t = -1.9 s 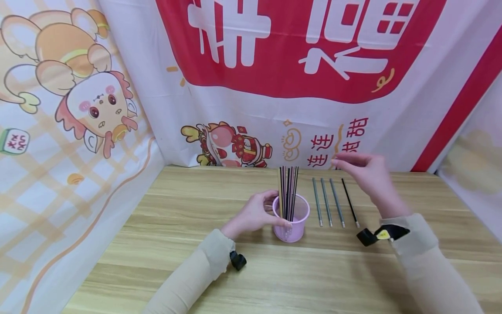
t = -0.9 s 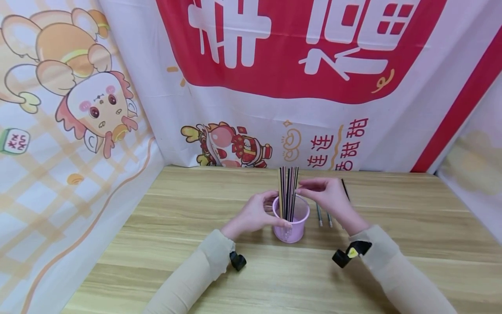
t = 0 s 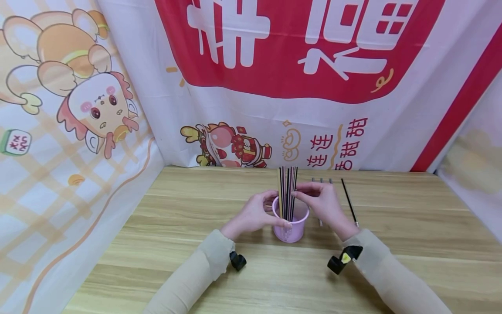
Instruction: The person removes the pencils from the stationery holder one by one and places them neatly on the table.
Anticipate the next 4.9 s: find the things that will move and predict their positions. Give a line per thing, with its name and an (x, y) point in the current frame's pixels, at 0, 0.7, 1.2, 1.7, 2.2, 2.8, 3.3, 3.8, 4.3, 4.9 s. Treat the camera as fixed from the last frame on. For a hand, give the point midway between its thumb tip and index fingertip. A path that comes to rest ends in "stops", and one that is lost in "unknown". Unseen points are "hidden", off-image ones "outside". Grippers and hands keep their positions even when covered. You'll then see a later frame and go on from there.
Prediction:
black striped pencil: (294, 194) (296, 191) (302, 186) (315, 174) (338, 165) (358, 173) (366, 185) (364, 197) (362, 202) (363, 203)
right hand: (290, 190) (293, 185) (301, 177) (315, 166) (337, 157) (356, 160) (359, 171) (357, 184) (353, 191) (354, 192)

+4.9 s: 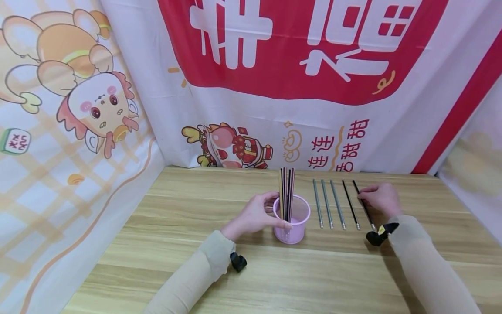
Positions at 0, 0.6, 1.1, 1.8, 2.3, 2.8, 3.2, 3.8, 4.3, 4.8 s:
dark red pencil: hidden hidden hidden hidden hidden (291, 193) (291, 193) (294, 193) (301, 187) (337, 164)
right hand: (355, 194) (355, 187) (352, 159) (310, 171) (294, 186) (288, 191) (288, 192) (290, 189) (299, 179) (335, 158)

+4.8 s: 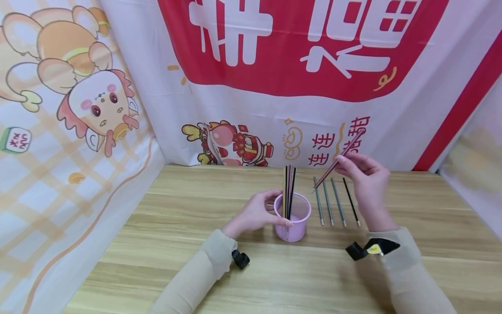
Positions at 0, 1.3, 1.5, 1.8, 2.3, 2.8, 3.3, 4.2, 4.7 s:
dark red pencil: (338, 161) (377, 195) (377, 199) stops
right hand: (337, 156) (369, 183) (369, 187) (370, 190) (370, 190) (367, 173) (332, 162) (288, 192) (291, 188)

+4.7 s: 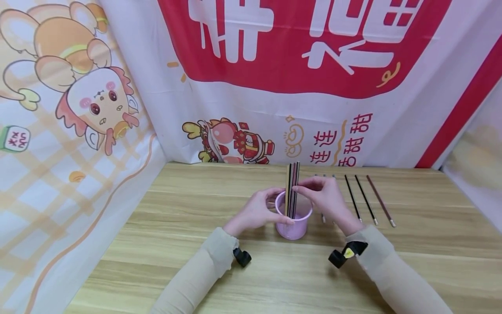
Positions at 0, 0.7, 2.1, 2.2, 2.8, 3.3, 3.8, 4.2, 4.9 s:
black striped pencil: (296, 189) (315, 174) (393, 176) (395, 181) (396, 197) (394, 199) stops
right hand: (292, 186) (313, 167) (385, 164) (386, 168) (385, 187) (383, 189) (383, 188) (384, 180) (376, 148)

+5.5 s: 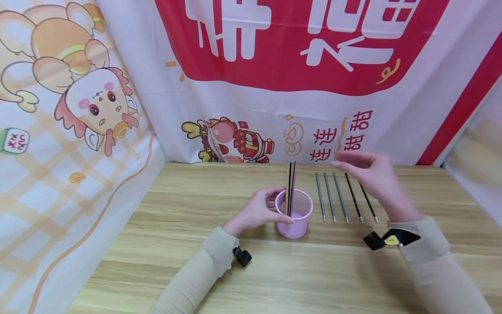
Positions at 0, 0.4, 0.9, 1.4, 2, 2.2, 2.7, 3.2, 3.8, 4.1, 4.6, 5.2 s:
dark red pencil: (293, 188) (293, 188) (293, 188) (294, 188) (296, 186) (301, 181) (325, 164) (358, 157) (385, 163) (395, 163) (405, 180) (406, 191)
right hand: (332, 157) (304, 176) (291, 187) (289, 190) (292, 184) (297, 179) (322, 162) (353, 155) (380, 162) (390, 163) (396, 173) (398, 186)

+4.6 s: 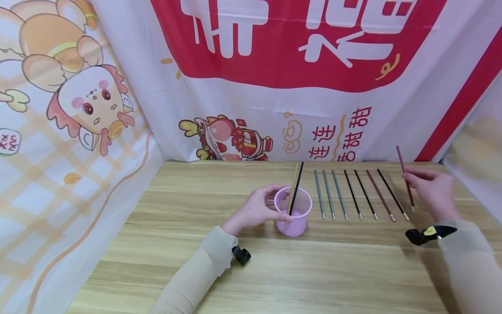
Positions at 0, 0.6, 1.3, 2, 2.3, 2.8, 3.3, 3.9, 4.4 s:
dark red pencil: (406, 178) (406, 189) stops
right hand: (396, 170) (397, 184) (401, 186) (384, 158) (355, 155) (309, 177) (294, 186) stops

